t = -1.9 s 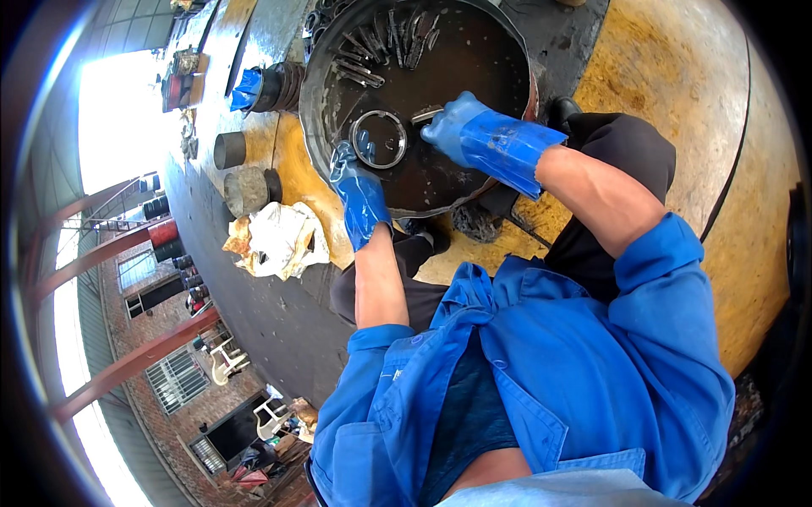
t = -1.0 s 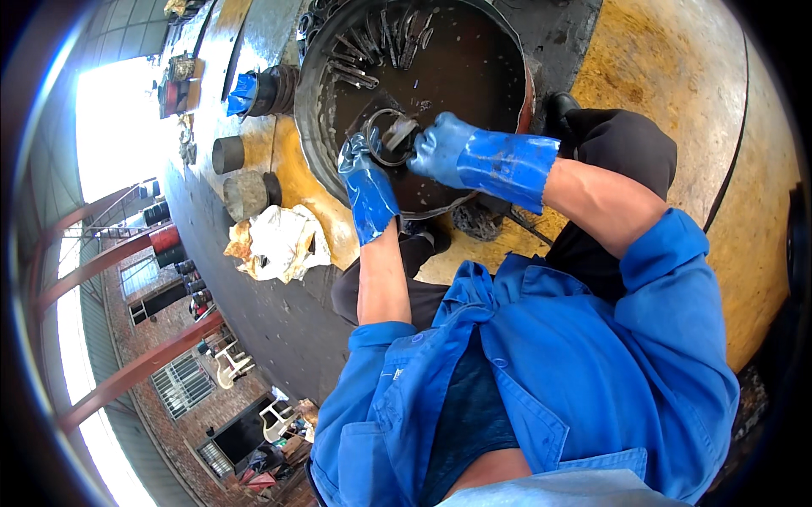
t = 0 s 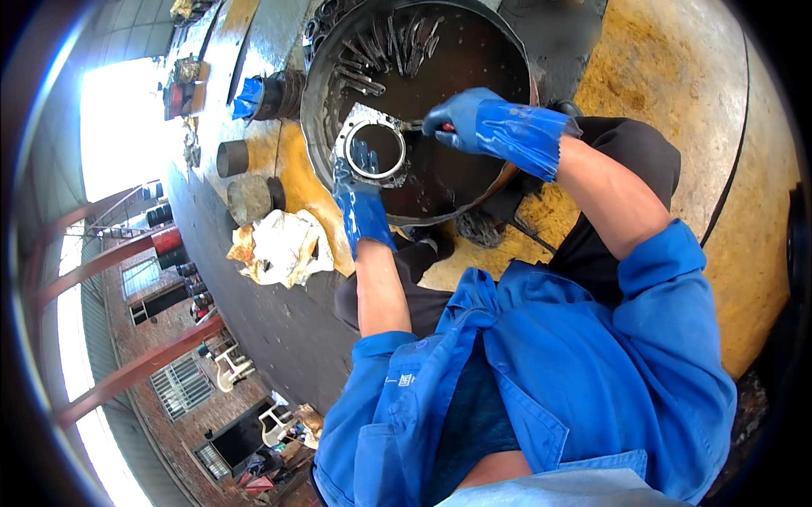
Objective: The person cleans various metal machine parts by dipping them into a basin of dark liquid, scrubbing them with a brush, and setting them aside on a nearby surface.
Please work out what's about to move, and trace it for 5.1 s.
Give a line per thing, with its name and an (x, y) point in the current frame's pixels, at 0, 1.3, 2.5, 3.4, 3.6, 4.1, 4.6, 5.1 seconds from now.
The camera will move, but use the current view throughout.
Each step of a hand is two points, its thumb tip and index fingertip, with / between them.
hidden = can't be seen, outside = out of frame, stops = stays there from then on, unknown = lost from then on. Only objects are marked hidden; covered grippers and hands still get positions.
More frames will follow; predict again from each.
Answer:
red-tipped paintbrush: (419, 125) (442, 122) (441, 134) (440, 137) hidden hidden hidden (455, 169)
metal flange plate with round bore: (359, 87) (359, 87) (358, 90) (365, 103) (377, 118) (398, 146) (396, 154) (393, 156)
flat square metal plate with bore: (363, 80) (363, 80) (363, 83) (371, 97) (383, 112) (404, 143) (401, 150) (397, 154)
left hand: (341, 158)/(347, 144) (387, 148)/(375, 139) (365, 79)/(362, 92) (374, 109)/(377, 104) (384, 122)/(387, 117) (411, 150)/(416, 142) (405, 154)/(407, 145) (403, 154)/(400, 143)
right hand: (445, 134)/(431, 128) (467, 140)/(457, 136) (467, 152)/(457, 151) (463, 153)/(457, 153) (467, 149)/(462, 149) (475, 150)/(471, 149) (480, 173)/(479, 170) (451, 173)/(459, 164)

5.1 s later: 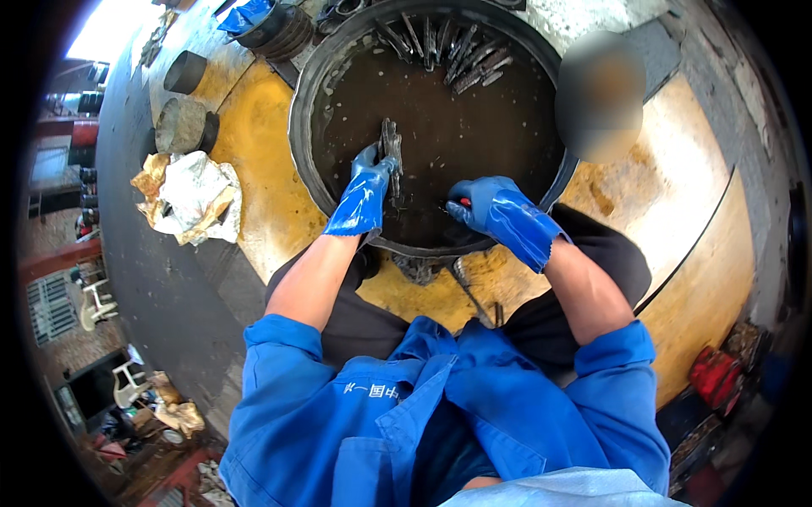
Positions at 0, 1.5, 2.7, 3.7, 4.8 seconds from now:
red-tipped paintbrush: (454, 203) (511, 170) (518, 162) (495, 28) (493, 46)
metal flange plate with round bore: (388, 156) (374, 151) (405, 152) stops
flat square metal plate with bore: (396, 156) (382, 143) (420, 146) (424, 151) (419, 154)
left hand: (392, 156)/(393, 143) (339, 117)/(365, 114) (415, 129)/(428, 127) (426, 140)/(431, 140) (395, 117)/(429, 125)
right hand: (452, 207)/(458, 199) (495, 172)/(497, 168) (508, 163)/(509, 164) (524, 29)/(522, 25) (455, 127)/(455, 127)

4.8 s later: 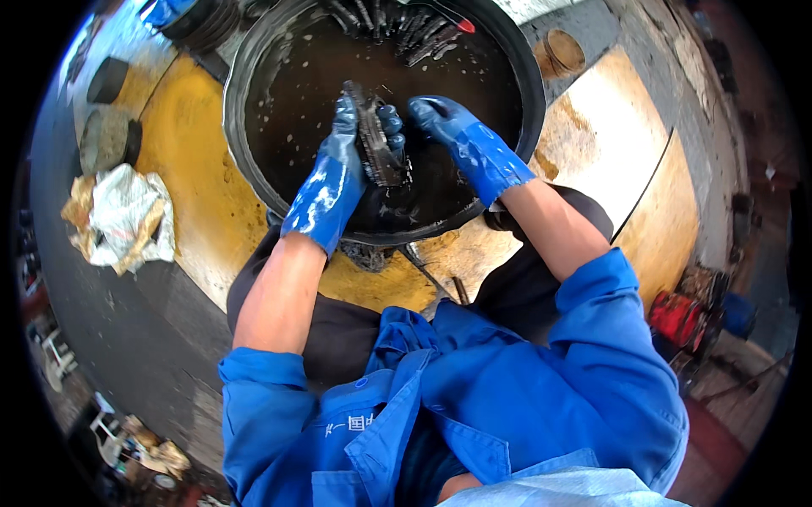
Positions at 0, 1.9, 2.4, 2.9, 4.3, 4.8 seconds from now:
metal flange plate with round bore: (369, 138) (352, 113) (365, 123) (374, 135) (369, 151) (375, 144)
flat square metal plate with bore: (379, 134) (357, 110) (368, 121) (388, 141) (429, 125) (406, 65)
left hand: (349, 96)/(385, 103) (292, 83)/(350, 88) (306, 80)/(372, 99) (375, 107)/(396, 118) (363, 106)/(388, 121) (384, 125)/(381, 138)
right hand: (412, 104)/(408, 104) (413, 118)/(390, 152) (401, 129)/(388, 138) (419, 92)/(412, 110) (423, 112)/(442, 132) (413, 84)/(431, 100)

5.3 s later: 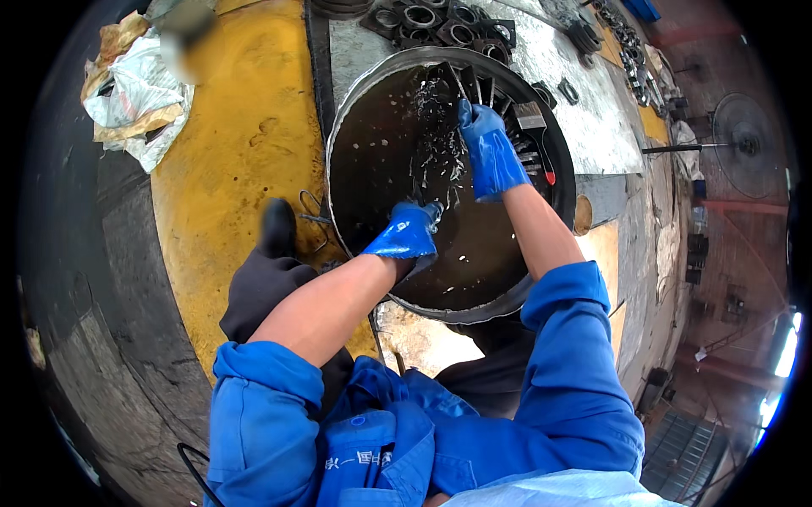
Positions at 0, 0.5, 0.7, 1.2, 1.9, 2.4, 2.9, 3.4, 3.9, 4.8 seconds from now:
red-tipped paintbrush: (535, 133) (535, 133) (535, 133) (534, 130) (488, 191) (455, 210) (453, 220) (440, 214) (428, 232) (451, 231)
metal flange plate with round bore: (424, 209) (418, 201) (419, 204) (420, 210) (414, 208) (378, 207) (402, 208) (382, 201) (379, 215) (395, 204)
flat square metal plate with bore: (458, 93) (457, 100) (465, 117) stops
left hand: (437, 206)/(426, 211) (438, 212)/(431, 214) (438, 216)/(430, 217) (430, 219)/(420, 221) (415, 194)/(419, 202) (389, 193)/(394, 201) (400, 207)/(405, 209) (383, 198)/(387, 202) (388, 194)/(390, 202) (393, 203)/(399, 198)
right hand: (459, 102)/(465, 120) (456, 111)/(471, 123) (475, 117)/(486, 125) (527, 163)/(549, 161) (506, 233)/(514, 220) (470, 240)/(470, 229) (474, 223)/(464, 227) (462, 206)/(449, 203) (445, 233)/(437, 226) (447, 239)/(443, 228)

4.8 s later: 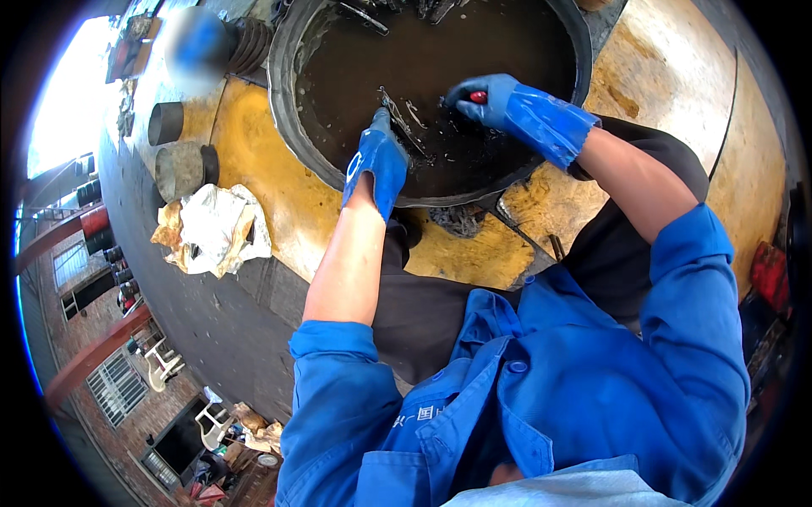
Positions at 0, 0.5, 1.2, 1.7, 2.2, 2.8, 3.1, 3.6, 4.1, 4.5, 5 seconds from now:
red-tipped paintbrush: (457, 101) (432, 128) (435, 70) (445, 64) (436, 134) (452, 102) (449, 95) (440, 84) (444, 89) (452, 98) (446, 97)
metal flange plate with round bore: (402, 124) (401, 126) (399, 118) (408, 120) (404, 125) (418, 129) (415, 127) (415, 116) (413, 121) (404, 111) (414, 101)
left hand: (397, 126)/(404, 116) (391, 112)/(419, 103) (396, 128)/(401, 113) (402, 112)/(401, 112) (394, 107)/(406, 118) (400, 112)/(403, 117) (397, 100)/(399, 113) (408, 95)/(404, 105) (407, 96)/(398, 113) (413, 99)/(408, 110) (431, 106)/(417, 108)
right hand: (458, 112)/(449, 105) (439, 132)/(424, 126) (430, 73)/(426, 69) (435, 67)/(436, 67) (448, 144)/(436, 137) (456, 93)/(448, 89) (447, 81)/(441, 81) (441, 73)/(435, 73) (451, 75)/(441, 71) (453, 108)/(438, 106) (479, 133)/(457, 127)

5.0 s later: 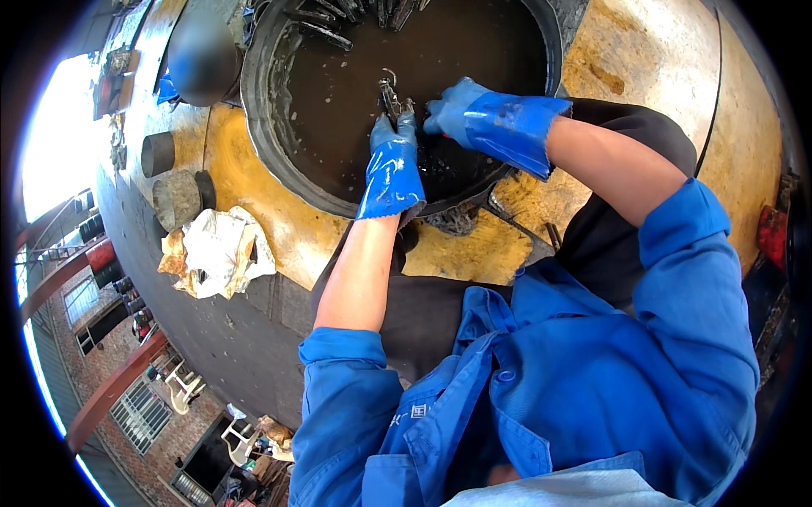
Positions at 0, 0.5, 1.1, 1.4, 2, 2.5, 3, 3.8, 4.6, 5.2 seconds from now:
red-tipped paintbrush: (419, 102) (414, 101) (437, 90) (422, 105) (433, 130) (417, 94) (439, 98) (422, 126) (455, 118) (409, 108)
metal flange plate with round bore: (391, 108) (383, 113) (386, 131) (389, 127) (392, 129) (388, 119) (398, 128) (387, 130) (399, 122) (385, 132)
left hand: (408, 111)/(395, 114) (393, 113)/(388, 119) (375, 112)/(378, 123) (372, 116)/(376, 124) (378, 106)/(381, 113) (374, 107)/(381, 114) (380, 105)/(384, 111) (372, 116)/(375, 126) (373, 101)/(381, 112) (373, 107)/(373, 122)
right hand: (458, 133)/(435, 130) (445, 127)/(427, 122) (431, 81)/(432, 92) (428, 83)/(418, 88) (457, 132)/(431, 128) (450, 122)/(426, 115) (440, 108)/(440, 101) (424, 129)/(415, 124) (467, 122)/(447, 118) (426, 127)/(409, 119)

